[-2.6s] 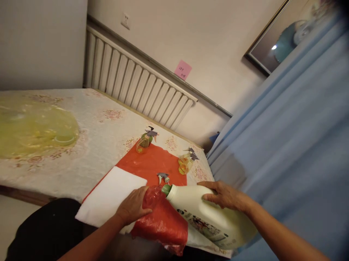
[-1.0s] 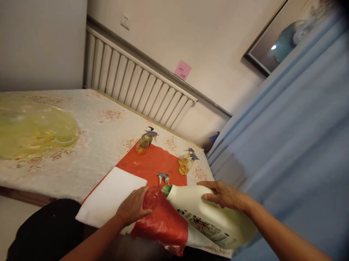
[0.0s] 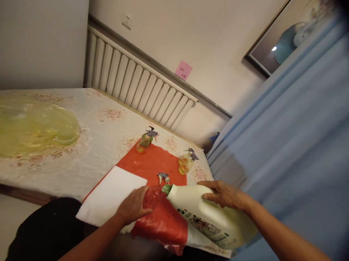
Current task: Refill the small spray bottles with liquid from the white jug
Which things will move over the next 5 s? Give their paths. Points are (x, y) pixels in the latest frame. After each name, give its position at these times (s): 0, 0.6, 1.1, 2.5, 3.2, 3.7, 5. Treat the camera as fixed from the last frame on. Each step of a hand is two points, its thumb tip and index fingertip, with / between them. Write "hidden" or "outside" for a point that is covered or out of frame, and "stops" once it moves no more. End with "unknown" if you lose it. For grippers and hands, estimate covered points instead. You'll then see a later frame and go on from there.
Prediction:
white jug with green spout: (210, 215) (210, 215) (210, 215) (210, 215) (210, 215) (205, 218) (145, 152)
right hand: (203, 196)/(197, 192) (203, 196)/(197, 192) (203, 196)/(196, 187) (203, 196)/(196, 186) (203, 196)/(196, 188) (206, 211)/(198, 195) (155, 159)/(156, 156)

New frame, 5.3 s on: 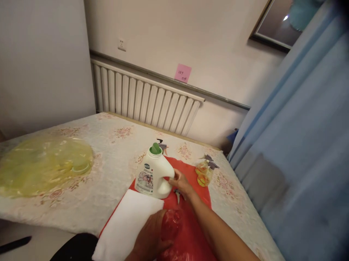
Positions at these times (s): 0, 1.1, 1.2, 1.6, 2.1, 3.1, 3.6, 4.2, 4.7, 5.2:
grey and green trigger spray head: (178, 194) (195, 187) (203, 184) (225, 201) (194, 210) (182, 217) (177, 214) (180, 210) stops
right hand: (169, 180)/(170, 171) (196, 185)/(195, 186) (199, 186)/(199, 186) (210, 195)/(210, 185) (185, 209)/(186, 203) (179, 219)/(177, 215) (176, 222)/(178, 204) (175, 223)/(177, 209) (174, 216)/(177, 210) (175, 217)/(177, 211)

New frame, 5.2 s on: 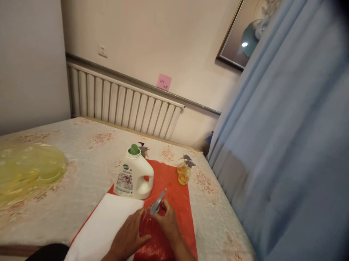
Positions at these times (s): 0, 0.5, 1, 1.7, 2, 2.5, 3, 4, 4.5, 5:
clear pink spray bottle: (147, 223) (147, 222) (147, 223) (147, 223) (148, 222) (147, 221) (170, 203) (184, 188) (183, 189) (185, 186)
grey and green trigger spray head: (158, 203) (157, 204) (158, 203) (157, 204) (157, 203) (158, 203) (186, 187) (194, 174) stops
right hand: (152, 211)/(154, 206) (154, 213)/(152, 209) (154, 214)/(153, 208) (153, 213)/(153, 209) (152, 215)/(153, 206) (153, 212)/(153, 211) (179, 191)/(178, 190) (188, 177)/(189, 180) (188, 180)/(190, 178) (187, 208)/(186, 207)

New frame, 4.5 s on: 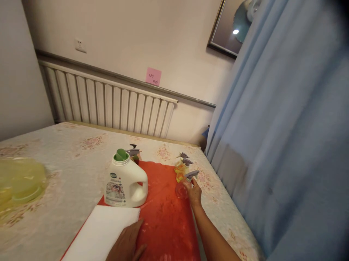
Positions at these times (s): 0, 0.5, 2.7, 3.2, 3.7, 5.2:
orange spray bottle with grey trigger: (135, 154) (135, 154) (132, 157) (142, 160) (161, 186) (151, 213)
right hand: (186, 181)/(188, 178) (187, 213)/(185, 211) (132, 154)/(134, 151) (150, 152)/(151, 152) (172, 173)/(171, 173) (154, 213)/(161, 200)

